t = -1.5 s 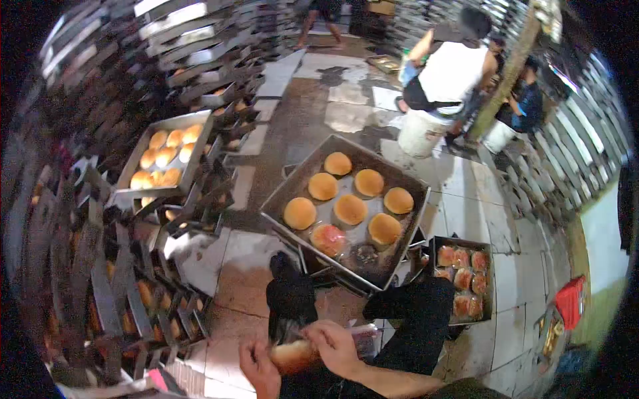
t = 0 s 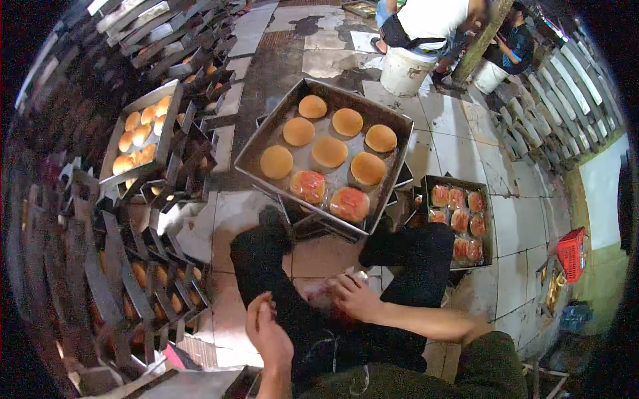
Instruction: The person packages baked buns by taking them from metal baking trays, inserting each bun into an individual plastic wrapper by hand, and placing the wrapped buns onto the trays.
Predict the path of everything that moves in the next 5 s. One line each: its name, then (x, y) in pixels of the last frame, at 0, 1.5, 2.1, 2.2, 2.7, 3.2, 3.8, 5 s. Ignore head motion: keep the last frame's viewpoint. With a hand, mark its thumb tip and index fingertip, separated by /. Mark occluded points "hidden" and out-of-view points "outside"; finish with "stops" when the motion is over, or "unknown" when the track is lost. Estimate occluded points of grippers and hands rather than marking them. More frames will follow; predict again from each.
round golden bun: (367, 169) (367, 169) (367, 169) (361, 170) (362, 256) (324, 266) (280, 252) (351, 236)
clear wrapper with red print: hidden (341, 277) (309, 244) (310, 247) (331, 277) (311, 249) (294, 254) (354, 241)
left hand: (264, 303)/(266, 293) (318, 289)/(318, 282) (283, 248)/(287, 247) (283, 250)/(287, 249) (312, 258)/(306, 253) (310, 272)/(278, 237) (235, 244)/(267, 230) (278, 261)/(325, 253)
right hand: (343, 294)/(339, 287) (354, 224)/(354, 226) (359, 145)/(376, 144) (352, 151)/(369, 148) (355, 253)/(356, 230) (320, 341)/(325, 278) (300, 316)/(279, 276) (346, 278)/(364, 215)

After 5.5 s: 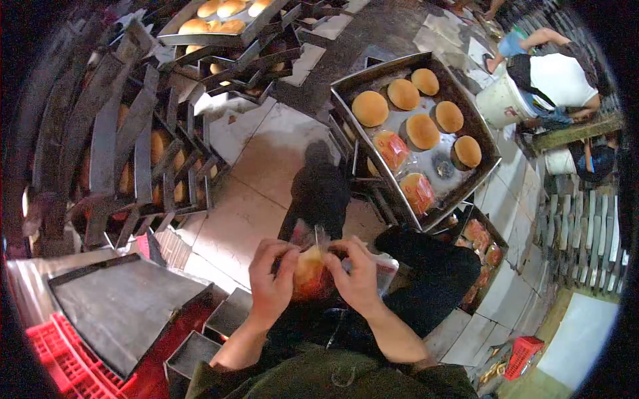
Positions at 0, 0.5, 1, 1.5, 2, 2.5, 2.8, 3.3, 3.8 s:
round golden bun: (310, 274) (308, 261) (312, 229) (350, 207) (444, 162) stops
clear wrapper with red print: (310, 271) (309, 254) (310, 228) (348, 207) (444, 162) stops
clear wrapper with red print: hidden hidden hidden hidden hidden (371, 277) (407, 251) (421, 185) (384, 160)
left hand: (296, 251)/(293, 249) (289, 226)/(284, 229) (279, 222)/(278, 229) (258, 258)/(262, 234) (276, 230)/(285, 217) (355, 255)/(356, 243) (365, 262)/(369, 255) (383, 192)/(375, 196) (370, 170)/(372, 177)
right hand: (329, 251)/(332, 249) (341, 229)/(342, 230) (373, 234)/(370, 246) (390, 231)/(400, 193) (360, 281)/(357, 265) (373, 283)/(375, 275) (473, 235)/(467, 227) (463, 181)/(457, 179) (473, 136)/(486, 137)

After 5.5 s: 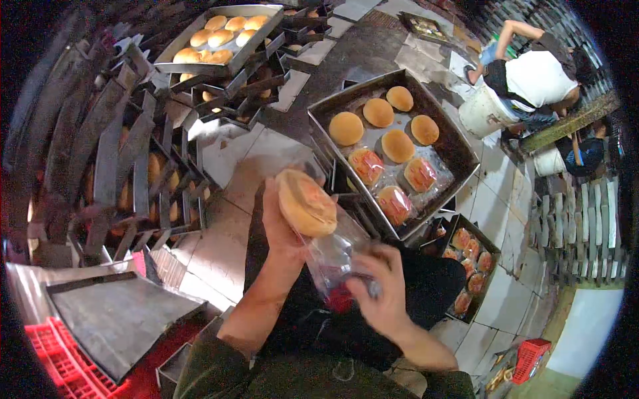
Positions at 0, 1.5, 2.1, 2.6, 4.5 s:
round golden bun: (307, 202) (315, 305) (287, 274) (447, 159) (447, 159)
clear wrapper with red print: (324, 234) (318, 299) (287, 274) (447, 159) (447, 159)
left hand: (262, 179)/(293, 165) (279, 275)/(278, 273) (264, 276)/(262, 281) (229, 262)/(236, 245) (323, 209)/(334, 208)
right hand: (345, 291)/(348, 275) (313, 276)/(315, 276) (324, 284)/(331, 279) (481, 183)/(495, 176) (403, 125)/(414, 126)

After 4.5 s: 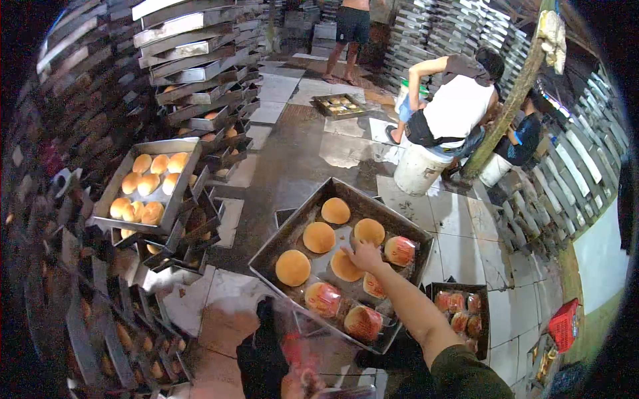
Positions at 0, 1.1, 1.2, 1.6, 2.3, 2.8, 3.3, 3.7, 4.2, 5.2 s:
round golden bun: (345, 264) (412, 352) (409, 330) (429, 344) (439, 363) (411, 359) (319, 392) (280, 361) (331, 368) outside
clear wrapper with red print: (298, 349) (279, 365) (289, 364) (303, 338) (303, 354) (334, 315) (313, 371) (282, 351) (327, 369) (287, 394)
left hand: (297, 372)/(306, 368) outside outside outside outside outside outside/(310, 379) (241, 377)/(270, 371) (335, 395)/(355, 381) outside
right hand: (346, 245)/(357, 239) (454, 362)/(429, 346) (458, 341)/(436, 330) (492, 373)/(462, 341) outside/(492, 375) outside/(458, 385) outside outside outside outside

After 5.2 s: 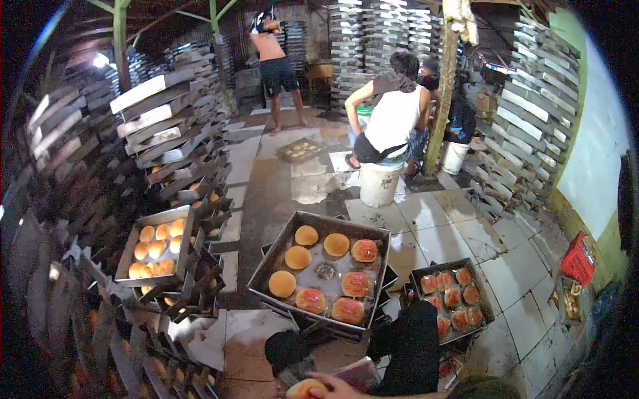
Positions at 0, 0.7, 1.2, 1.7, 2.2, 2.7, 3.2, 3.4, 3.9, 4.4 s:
round golden bun: (306, 390) (308, 398) (308, 395) (325, 273) stops
clear wrapper with red print: (302, 384) (307, 394) (308, 395) (325, 273) stops
clear wrapper with red print: hidden hidden hidden hidden hidden (344, 376) (342, 380) (351, 389) (348, 359) (311, 339)
left hand: (280, 398)/(279, 394) (282, 372)/(278, 370) (278, 396)/(283, 396) (254, 386)/(246, 381) (300, 372)/(295, 367) (344, 383)/(347, 377) (337, 385)/(334, 378) (343, 386)/(340, 379) (325, 377)/(324, 375) (300, 354)/(302, 357)
right hand: (315, 384)/(311, 375) (313, 358)/(315, 357) (317, 398)/(312, 383) (338, 315)/(342, 306) (356, 395)/(346, 387) (339, 358)/(338, 352) (351, 385)/(342, 375) (345, 377)/(341, 369) (365, 320)/(368, 318) (365, 290)/(364, 291)

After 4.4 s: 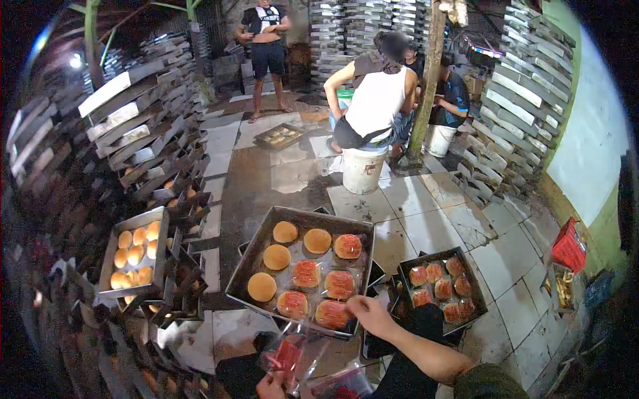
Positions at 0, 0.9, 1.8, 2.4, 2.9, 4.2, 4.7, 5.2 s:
round golden bun: (318, 240) (318, 240) (323, 236) (372, 332) (296, 381) (336, 366) outside (275, 388)
clear wrapper with red print: (293, 354) (226, 282) (258, 302) (341, 326) (299, 388) (343, 387) outside (274, 395)
left hand: (281, 371)/(285, 373) (225, 313)/(229, 313) (249, 312)/(252, 312) (272, 361)/(265, 353) (265, 386)/(273, 359) outside/(283, 390) outside outside
right hand: (347, 303)/(347, 302) (307, 246)/(313, 248) (318, 229)/(320, 222) (369, 344)/(369, 325) outside/(309, 393) outside/(342, 365) outside (294, 380)/(301, 381)

